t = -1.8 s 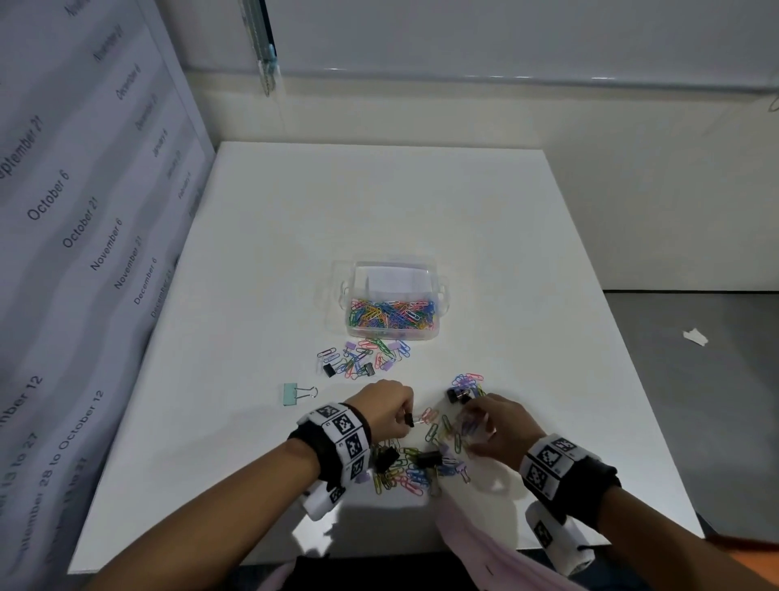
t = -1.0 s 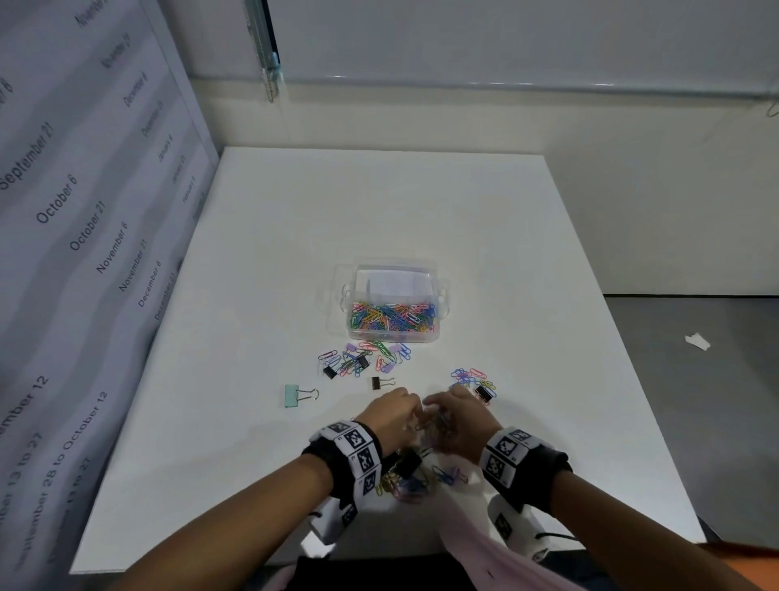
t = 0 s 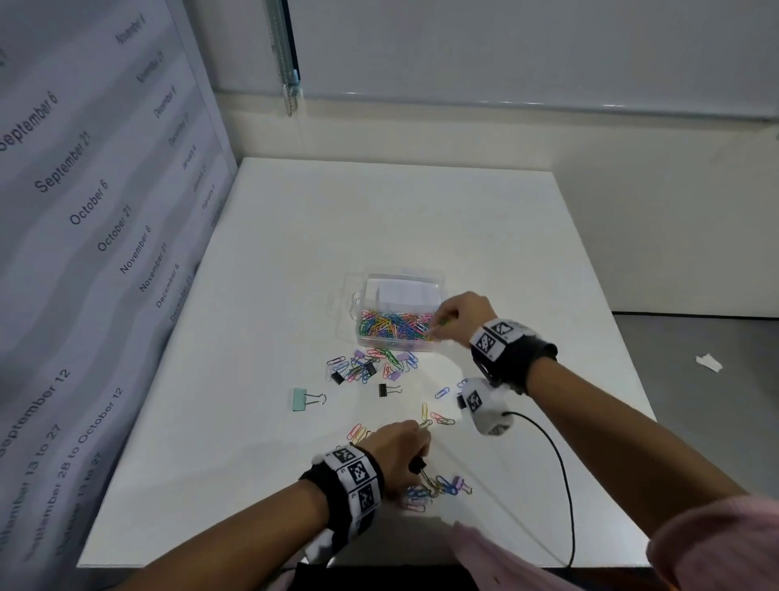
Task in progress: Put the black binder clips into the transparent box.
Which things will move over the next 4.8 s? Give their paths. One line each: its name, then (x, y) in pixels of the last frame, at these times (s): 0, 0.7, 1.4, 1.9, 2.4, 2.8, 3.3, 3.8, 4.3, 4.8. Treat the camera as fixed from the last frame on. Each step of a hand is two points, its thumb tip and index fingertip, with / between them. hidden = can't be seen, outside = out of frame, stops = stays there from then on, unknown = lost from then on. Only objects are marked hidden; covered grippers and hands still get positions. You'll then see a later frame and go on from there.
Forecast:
large black binder clip: (416, 464) (407, 429) (332, 384) stops
large black binder clip: (390, 464) (390, 464) (390, 464) (381, 451) (374, 441) (372, 424) (357, 418) (344, 412) (332, 407) (332, 407)
large black binder clip: hidden hidden (351, 457) (351, 457) (351, 457) (351, 457) (351, 457) (348, 437) (326, 422) (326, 422)
left hand: (418, 474)/(420, 450) (406, 428)/(420, 426) (379, 428)/(380, 408) (385, 437)/(388, 435) (384, 462)/(390, 431) (377, 425)/(383, 417) (358, 421)/(359, 403) (354, 449)/(358, 436) (357, 498)/(363, 448) (378, 441)/(383, 431)
right hand: (435, 331)/(432, 326) (436, 420)/(419, 409) (419, 425)/(415, 413) (413, 423)/(413, 415) (457, 385)/(454, 374) (439, 407)/(419, 395) (409, 445)/(403, 418) (384, 473)/(386, 428) (392, 451)/(391, 435) (426, 404)/(425, 399)

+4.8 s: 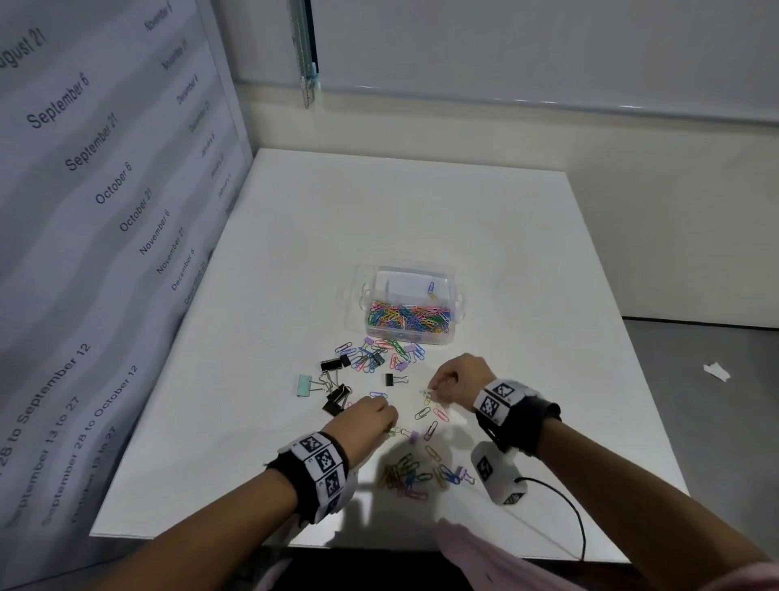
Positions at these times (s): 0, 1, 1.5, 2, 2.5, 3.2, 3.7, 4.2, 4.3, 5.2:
left hand: (384, 428)/(389, 420) (404, 329)/(404, 329) (411, 342)/(417, 345) (409, 437)/(414, 426) (391, 422)/(388, 393) (408, 462)/(409, 424) (399, 402)/(409, 400) (410, 299)/(410, 302) (413, 297)/(412, 302) (409, 278)/(413, 283)
right hand: (432, 395)/(431, 390) (442, 419)/(433, 394) (427, 441)/(418, 408) (431, 427)/(429, 418) (417, 499)/(408, 427) (424, 436)/(416, 426) (441, 321)/(430, 319) (439, 279)/(428, 284) (437, 282)/(427, 283) (439, 287)/(431, 285)

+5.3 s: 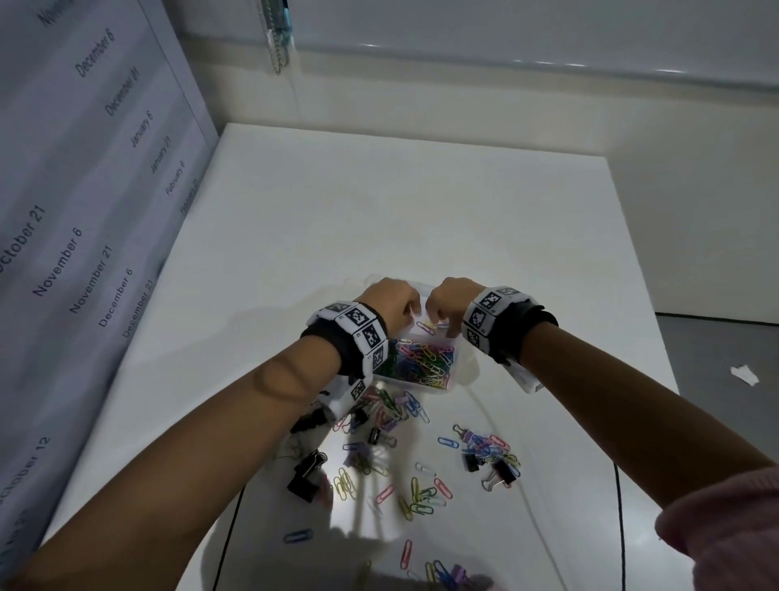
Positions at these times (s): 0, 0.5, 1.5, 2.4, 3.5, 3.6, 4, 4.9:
left hand: (410, 313)/(417, 310) (422, 326)/(421, 324) (401, 319)/(397, 320) (377, 365)/(372, 369) (350, 427)/(357, 397) (357, 453)/(357, 413) (372, 514)/(376, 434) (381, 542)/(391, 498)
right hand: (443, 322)/(440, 323) (442, 325)/(436, 322) (439, 315)/(432, 316) (435, 316)/(426, 323) (440, 322)/(436, 329) (441, 322)/(437, 329) (423, 329)/(414, 328) (408, 524)/(408, 500)

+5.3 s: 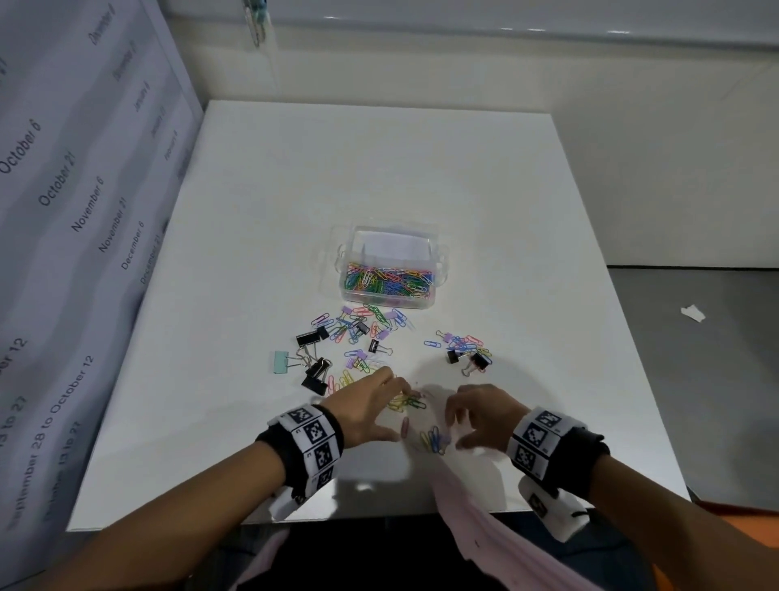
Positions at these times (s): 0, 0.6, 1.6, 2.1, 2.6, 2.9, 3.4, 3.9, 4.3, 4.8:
bunch of colored paper clips: (408, 401) hidden (402, 384) (418, 365) (408, 273) (399, 282) hidden hidden hidden hidden
left hand: (403, 434)/(408, 392) (428, 410)/(432, 395) (400, 423)/(397, 372) (388, 388)/(399, 373) (384, 373)/(385, 368) (378, 366)/(385, 362) (380, 375)/(389, 369) (384, 277)/(394, 280) (381, 289)/(390, 288) (372, 345)/(373, 340)
right hand: (454, 442)/(445, 418) (475, 415)/(476, 404) (398, 390)/(398, 374) (417, 376)/(415, 373) (412, 274)/(403, 272) (423, 280)/(402, 281) (420, 396)/(411, 367) (427, 392)/(421, 383) (421, 385)/(420, 377) (423, 382)/(421, 377)

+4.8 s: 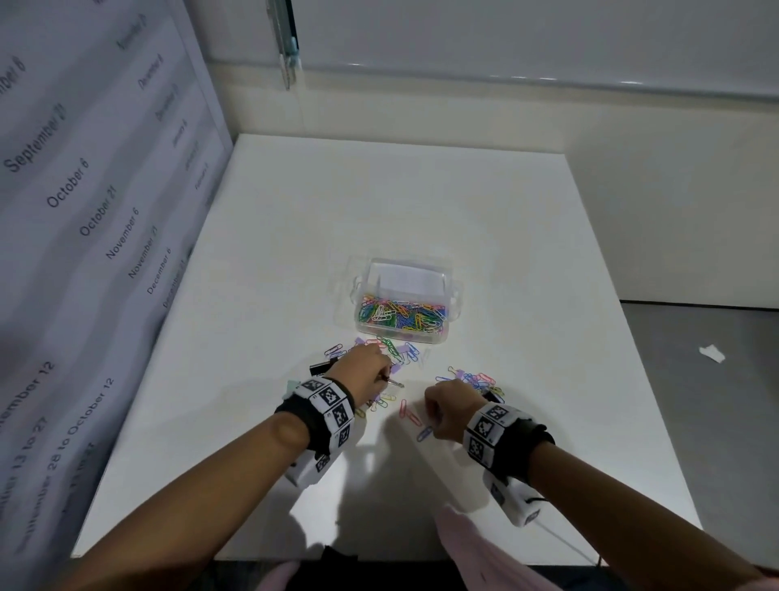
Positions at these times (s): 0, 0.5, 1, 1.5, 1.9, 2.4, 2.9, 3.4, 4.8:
small black binder clip: (386, 378) (329, 335) (313, 331) stops
left hand: (384, 379)/(385, 373) (330, 337)/(327, 329) (334, 368)/(333, 354) (325, 376)/(324, 362) (327, 356)/(327, 347) (336, 361)/(339, 351) (330, 374)/(340, 368) (345, 368)/(339, 355) (347, 343)/(354, 344)
right hand: (434, 419)/(432, 414) (439, 425)/(437, 420) (432, 368)/(427, 364) (390, 316)/(379, 318) (377, 353)/(362, 342) (376, 363)/(362, 350) (408, 297)/(398, 301) (366, 370)/(368, 357) (432, 296)/(418, 296)

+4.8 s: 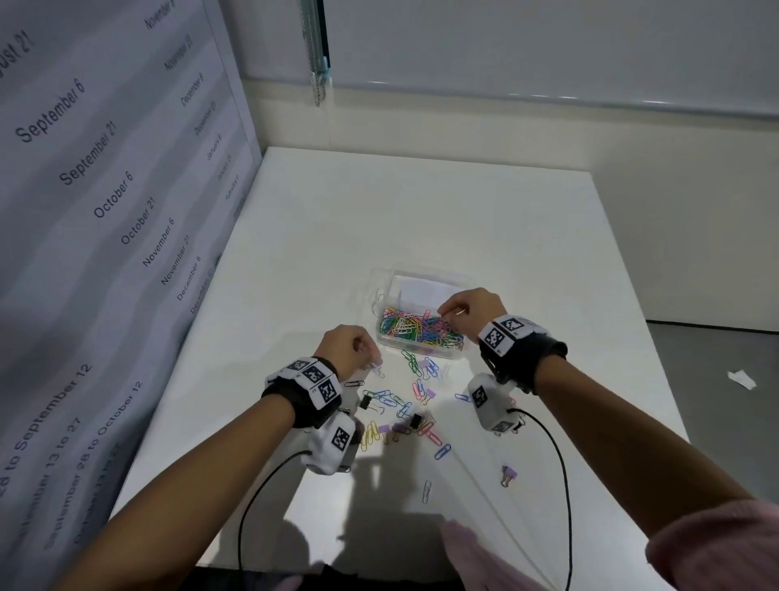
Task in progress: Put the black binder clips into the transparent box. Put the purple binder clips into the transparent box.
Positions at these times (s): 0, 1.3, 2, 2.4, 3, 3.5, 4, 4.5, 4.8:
small black binder clip: (366, 401) (363, 400) (321, 375) (315, 382) stops
small black binder clip: (416, 422) (415, 421) (471, 420) hidden hidden hidden (468, 422) hidden hidden
bunch of colored paper clips: hidden hidden (422, 395) (422, 395) (407, 407) (407, 411) (439, 333) (419, 324) hidden
left hand: (368, 356)/(375, 358) (370, 410)/(371, 393) (329, 372)/(331, 367) (403, 436)/(398, 413) (386, 439)/(390, 434) (403, 459)/(397, 433) (361, 461)/(369, 411) (331, 515)/(345, 454) (366, 456)/(363, 419)
right hand: (454, 312)/(439, 312) (416, 422)/(412, 404) (471, 428)/(464, 410) (446, 464)/(435, 414) (406, 430)/(392, 383) (403, 417)/(395, 411) (435, 353)/(434, 343) (436, 347)/(424, 356) (429, 420)/(416, 416)

